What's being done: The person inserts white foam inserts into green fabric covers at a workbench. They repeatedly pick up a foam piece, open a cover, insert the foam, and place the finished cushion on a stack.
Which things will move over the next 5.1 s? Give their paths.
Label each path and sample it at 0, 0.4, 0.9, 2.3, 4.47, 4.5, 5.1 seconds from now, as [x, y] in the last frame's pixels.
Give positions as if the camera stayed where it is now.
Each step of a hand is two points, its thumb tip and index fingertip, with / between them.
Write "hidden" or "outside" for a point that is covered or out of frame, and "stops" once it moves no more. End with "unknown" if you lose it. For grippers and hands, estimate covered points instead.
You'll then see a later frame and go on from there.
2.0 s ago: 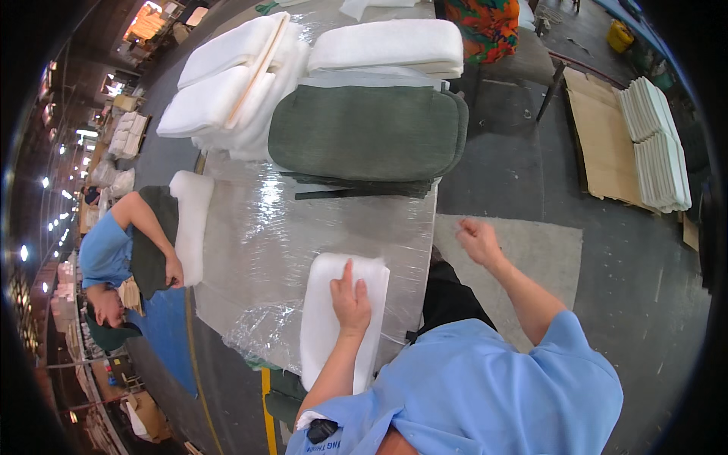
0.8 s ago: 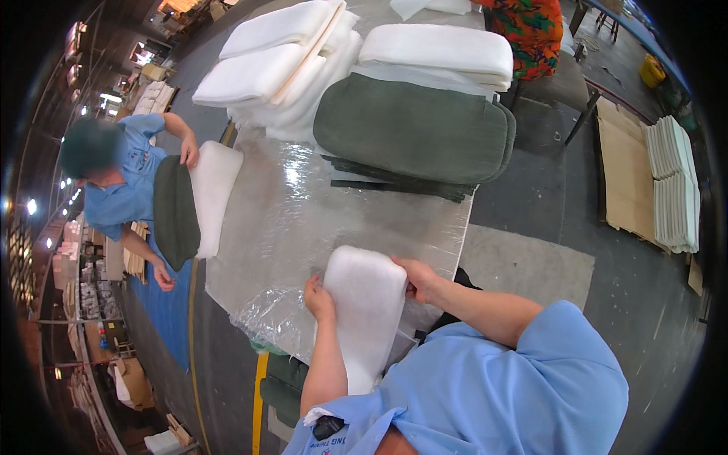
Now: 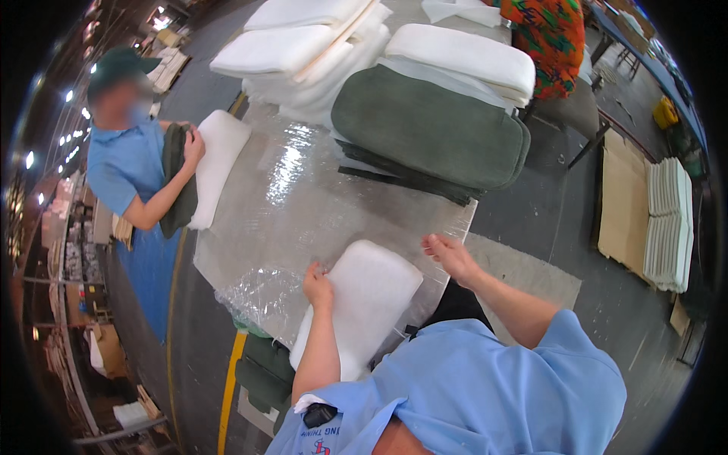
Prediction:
white foam insert: [357, 309] [352, 312] [358, 318] [358, 318] [353, 322] [353, 321] [362, 325]
small white fiber scrap: hidden [290, 302] [337, 353] [257, 332] hidden hidden hidden
left hand: [317, 269]/[318, 260] [278, 294]/[272, 282] [323, 338]/[323, 325] [255, 334]/[243, 334] [283, 373]/[293, 361] [283, 373]/[294, 362] [378, 330]/[356, 315]
right hand: [429, 241]/[421, 249] [407, 261]/[401, 270] [367, 295]/[366, 296] [294, 280]/[280, 255] [407, 218]/[398, 242] [407, 219]/[399, 243] [399, 216]/[400, 220]

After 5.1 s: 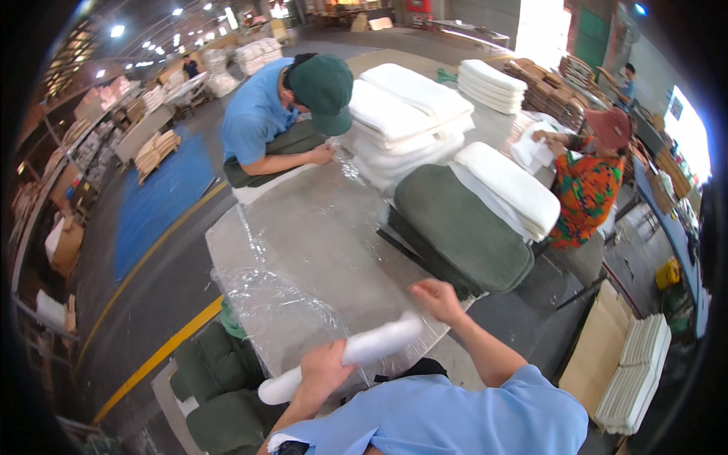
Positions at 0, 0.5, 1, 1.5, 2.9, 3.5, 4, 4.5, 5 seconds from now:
white foam insert: [347, 355] [344, 363] [338, 367] [342, 371] [340, 380] stops
green fabric cover: [462, 225] [461, 225] [467, 214] [464, 218] [331, 294] [347, 296] [370, 309] [379, 311] [362, 308]
left hand: [357, 365]/[344, 345] [357, 367]/[348, 354] [363, 364]/[353, 351] [364, 372]/[356, 353] [279, 319]/[277, 316] [311, 319]/[314, 305] [320, 341]/[343, 310] [346, 327]/[365, 305] [324, 353]/[342, 311]
right hand: [414, 285]/[411, 290] [416, 234]/[419, 214] [450, 196]/[445, 197] [426, 204]/[427, 196] [373, 262]/[373, 257] [397, 257]/[391, 255] [410, 241]/[399, 246] [403, 237]/[395, 245] [384, 269]/[381, 270]

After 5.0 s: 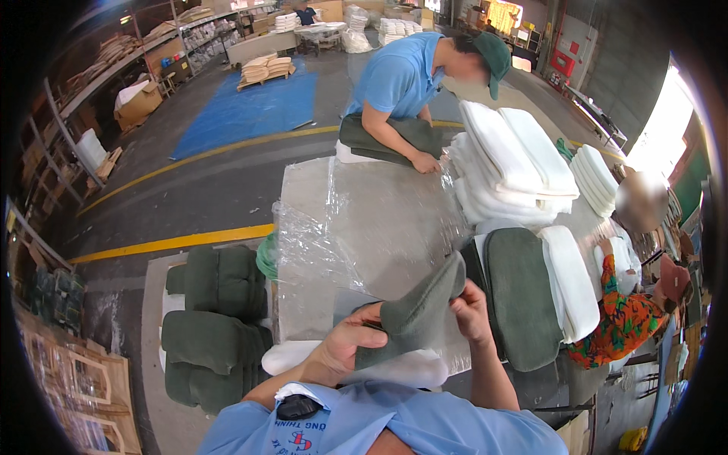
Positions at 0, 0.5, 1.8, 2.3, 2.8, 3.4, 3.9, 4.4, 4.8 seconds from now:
white foam insert: [362, 369] [362, 369] [362, 369] hidden hidden [412, 377] [405, 366] [373, 387] [408, 393]
green fabric cover: [412, 316] [428, 321] [360, 342] [326, 351] [341, 340] [349, 337] [351, 319] [320, 335] [319, 357]
left hand: [374, 343]/[408, 314] [353, 331]/[383, 319] [313, 366]/[326, 359] [274, 366]/[285, 366] [298, 353]/[290, 346] [295, 361]/[299, 349] [301, 349]/[300, 347] [269, 350]/[271, 346] [264, 342]/[266, 339]
right hand: [453, 294]/[448, 294] [525, 339]/[522, 330] [301, 332]/[311, 341] [274, 347]/[278, 348] [290, 324]/[287, 322] [431, 353]/[424, 333] [430, 333]/[434, 342] [382, 376]/[391, 371] [397, 418]/[385, 397]

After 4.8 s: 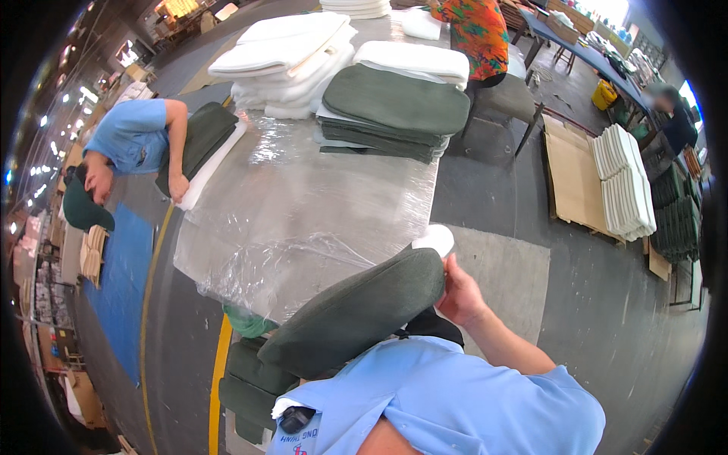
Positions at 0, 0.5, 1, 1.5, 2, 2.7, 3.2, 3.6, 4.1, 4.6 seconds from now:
white foam insert: [430, 242] [429, 259] [435, 257] [435, 257] [435, 257] [435, 257] [435, 257] [438, 256] [440, 252] [441, 248]
green fabric cover: [355, 312] [360, 327] [366, 325] [390, 316] [400, 309] [392, 315] [381, 318] [386, 320] [385, 319] [387, 311]
left hand: [325, 365]/[322, 362] [312, 364]/[309, 360] [271, 320]/[267, 312] [358, 323]/[351, 307] [402, 327]/[386, 320] [442, 294]/[436, 288] [434, 295]/[427, 289] [437, 300]/[417, 290] [441, 297]/[427, 290] [450, 285]/[438, 280]
right hand: [448, 255]/[421, 259] [442, 295]/[415, 293] [426, 312]/[428, 302] [448, 294]/[435, 287] [437, 282]/[442, 273] [447, 289]/[447, 272] [429, 305]/[430, 301] [436, 301]/[445, 300] [439, 298]/[448, 297] [433, 293]/[428, 289]

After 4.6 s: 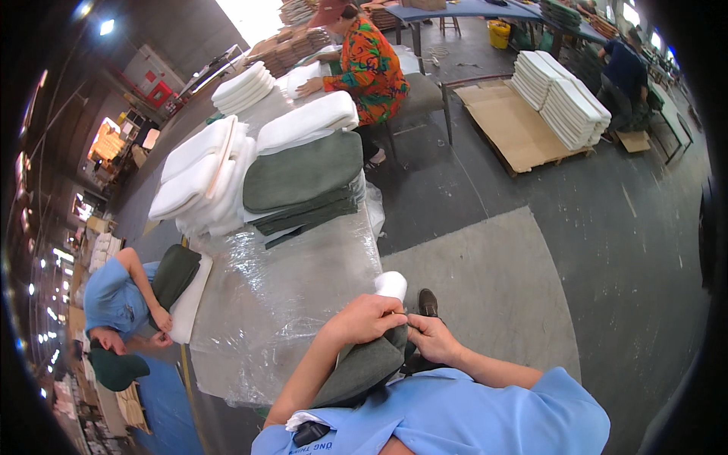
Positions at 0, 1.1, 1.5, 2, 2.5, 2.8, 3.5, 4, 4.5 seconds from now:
green fabric cover: [364, 366] [358, 350] [364, 331] [358, 321] [370, 325] [375, 335] [379, 338] [389, 339] [391, 345]
left hand: [404, 321]/[394, 320] [402, 299]/[395, 297] [399, 282]/[396, 285] [397, 273]/[392, 286] [402, 280]/[400, 298] [406, 285]/[400, 299] [413, 300]/[403, 307] [418, 295]/[411, 300] [411, 291]/[404, 303]
right hand: [401, 331]/[397, 328] [403, 308]/[395, 301] [402, 293]/[398, 289] [398, 284]/[401, 287] [402, 292]/[403, 299] [406, 297]/[409, 305] [412, 304]/[404, 312] [416, 288]/[400, 296] [411, 291]/[406, 305]

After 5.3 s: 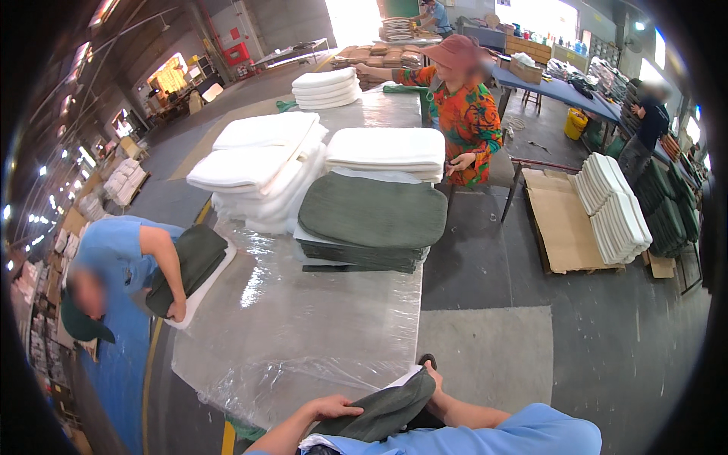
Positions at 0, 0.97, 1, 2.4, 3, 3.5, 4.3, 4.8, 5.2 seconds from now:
white foam insert: [404, 378] [409, 379] [411, 379] [403, 381] [320, 372] [229, 347] [385, 349] [394, 381] [395, 385]
green fabric cover: [381, 409] [381, 412] [382, 412] [356, 433] [349, 426] [329, 361] [362, 420] [367, 426] [368, 441]
left hand: [365, 410]/[363, 416] [366, 404]/[364, 404] [362, 408]/[360, 409] [321, 418]/[323, 415] [333, 432]/[343, 422] [298, 379]/[300, 370] [344, 379]/[347, 387] [355, 399]/[353, 400] [379, 404]/[380, 403]
right hand: [426, 359]/[415, 367] [427, 364]/[414, 372] [428, 363]/[415, 370] [380, 443]/[329, 425] [362, 429]/[330, 414] [359, 396]/[360, 357] [374, 454]/[370, 441] outside/[383, 447] [417, 374]/[418, 376]

